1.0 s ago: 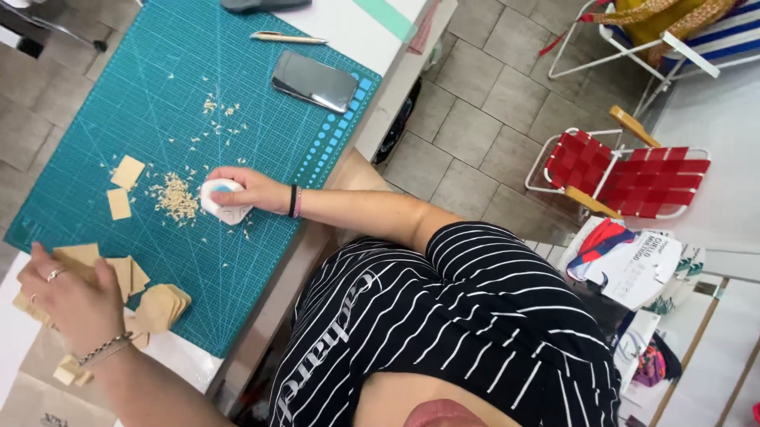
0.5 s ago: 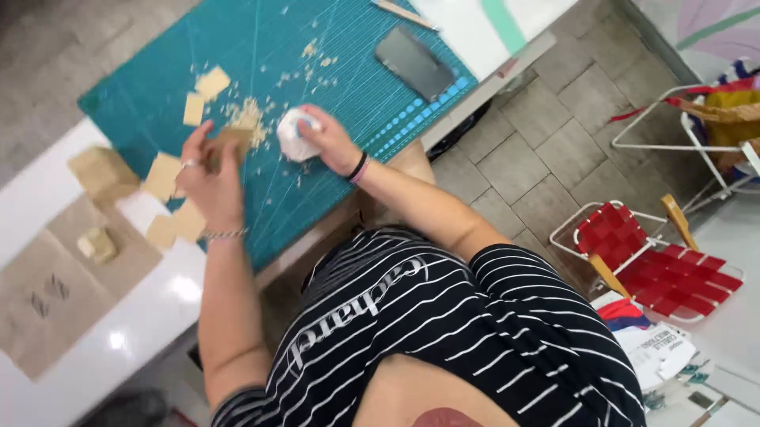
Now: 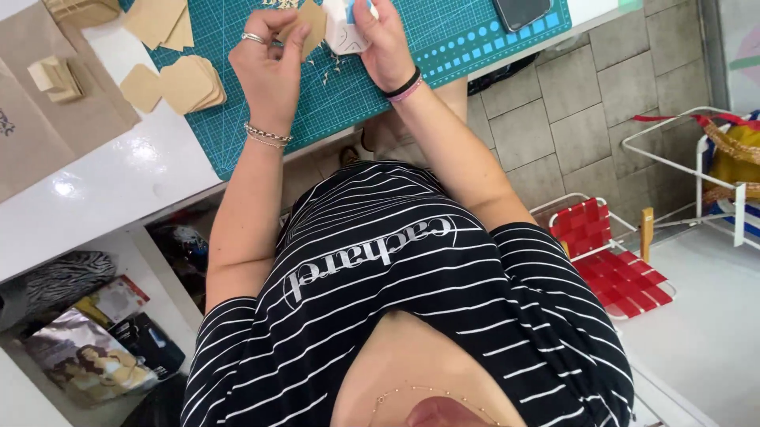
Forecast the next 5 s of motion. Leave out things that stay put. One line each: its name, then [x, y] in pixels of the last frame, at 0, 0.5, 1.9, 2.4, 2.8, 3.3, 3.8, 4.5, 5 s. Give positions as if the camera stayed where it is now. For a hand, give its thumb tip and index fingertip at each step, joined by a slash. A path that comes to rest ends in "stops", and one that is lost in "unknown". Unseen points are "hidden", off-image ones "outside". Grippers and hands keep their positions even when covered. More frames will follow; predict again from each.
white corner punch with blue button: [347, 24] [345, 25] [343, 35] [342, 26] [333, 38] [337, 37] [339, 31] [333, 36] [331, 26]
tan kraft paper card: [306, 26] [311, 32] [311, 40] [306, 34] [307, 47] [307, 44] [300, 40] [303, 51] [232, 60]
left hand: [303, 25]/[294, 17] [308, 37]/[302, 32] [305, 37]/[301, 28] [285, 38]/[287, 30] [291, 43]/[297, 44] [308, 50]/[294, 43] [278, 39]/[286, 33] [292, 41]/[296, 40] [211, 60]/[197, 62]
right hand: [360, 6]/outside [346, 12]/[339, 4] [345, 18]/[332, 10] [360, 3]/outside [338, 31]/[316, 9] [340, 20]/[324, 9] [354, 13]/outside [329, 27]/[324, 14] [340, 11]/outside

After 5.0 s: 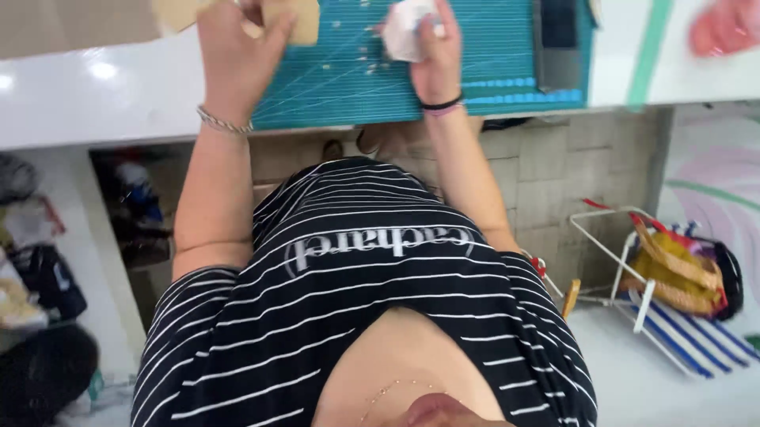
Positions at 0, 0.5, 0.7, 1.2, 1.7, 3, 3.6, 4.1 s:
tan kraft paper card: [293, 20] [229, 23] stops
left hand: [287, 14]/[275, 11] outside outside outside outside outside outside outside
right hand: [425, 21]/outside [421, 24]/[418, 1] [417, 27]/[411, 8] [416, 27]/[411, 8] [417, 27]/[407, 7] [418, 25]/[405, 5] [408, 27]/[415, 4] [411, 27]/[400, 10]

